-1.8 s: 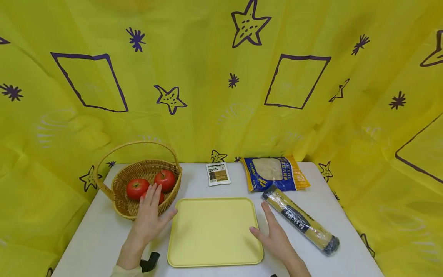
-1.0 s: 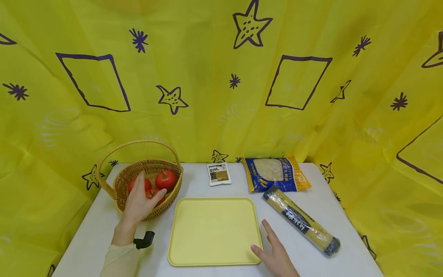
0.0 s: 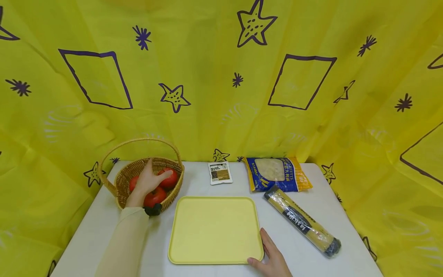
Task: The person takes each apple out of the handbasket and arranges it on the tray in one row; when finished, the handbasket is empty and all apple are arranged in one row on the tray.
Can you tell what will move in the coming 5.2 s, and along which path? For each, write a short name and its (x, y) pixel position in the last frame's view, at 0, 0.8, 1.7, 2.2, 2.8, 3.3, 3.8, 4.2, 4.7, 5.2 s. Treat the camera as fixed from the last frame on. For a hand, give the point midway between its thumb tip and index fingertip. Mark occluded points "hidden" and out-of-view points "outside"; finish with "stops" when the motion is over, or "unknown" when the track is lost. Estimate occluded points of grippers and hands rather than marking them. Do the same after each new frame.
red apple: (168, 178) (168, 178) (168, 177) (165, 172) (168, 174) (178, 178) (191, 183) (200, 188) (215, 197) (224, 204)
left hand: (163, 164) (169, 171) (171, 177) (169, 168) (172, 171) (183, 175) (197, 180) (207, 185) (222, 195) (232, 203)

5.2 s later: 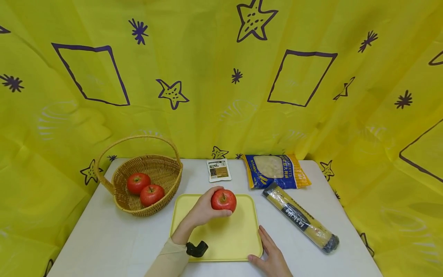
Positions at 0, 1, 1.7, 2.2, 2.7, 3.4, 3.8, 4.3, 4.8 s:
red apple: (224, 202) (239, 214) (243, 218) stops
left hand: (231, 200) (246, 212) (251, 217) (252, 218) (252, 217) (243, 210) (233, 202) (214, 189) (191, 180)

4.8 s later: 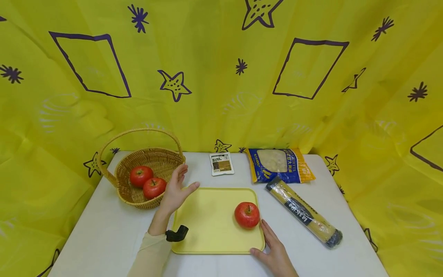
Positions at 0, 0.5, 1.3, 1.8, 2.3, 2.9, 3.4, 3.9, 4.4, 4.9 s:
left hand: (194, 174) (173, 168) (150, 158) (144, 158) (142, 161) (142, 163) (143, 168) (146, 172) (146, 172) (147, 165)

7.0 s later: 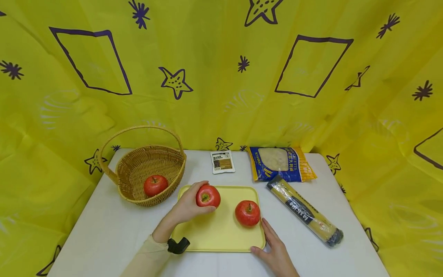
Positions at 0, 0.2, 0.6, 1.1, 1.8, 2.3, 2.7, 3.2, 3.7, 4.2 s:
red apple: (208, 198) (211, 201) (218, 209) (221, 213) (221, 215) stops
left hand: (215, 195) (218, 199) (224, 206) (228, 211) (228, 212) (229, 213) (229, 213) (228, 210) (210, 195) (182, 182)

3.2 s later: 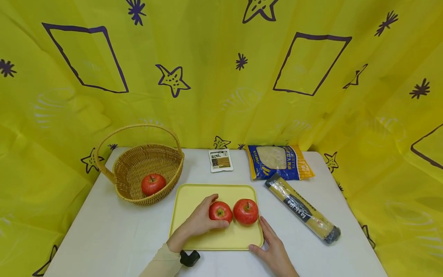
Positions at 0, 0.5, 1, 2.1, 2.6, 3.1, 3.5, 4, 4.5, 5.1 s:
red apple: (154, 185) (154, 185) (154, 185) (154, 185) (154, 185) (154, 185) (155, 184) (155, 183) (153, 182) (152, 175)
left hand: (226, 208) (208, 194) (180, 181) (153, 173) (152, 173) (154, 174) (156, 176) (159, 180) (159, 179) (157, 169)

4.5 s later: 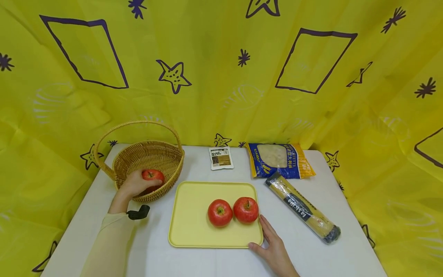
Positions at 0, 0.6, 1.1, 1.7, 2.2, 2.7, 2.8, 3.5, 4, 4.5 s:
red apple: (153, 179) (152, 173) (161, 174) (178, 187) (185, 197) (190, 204) (191, 205) (192, 209) stops
left hand: (158, 176) (156, 167) (167, 170) (186, 184) (193, 194) (197, 202) (197, 203) (199, 207) stops

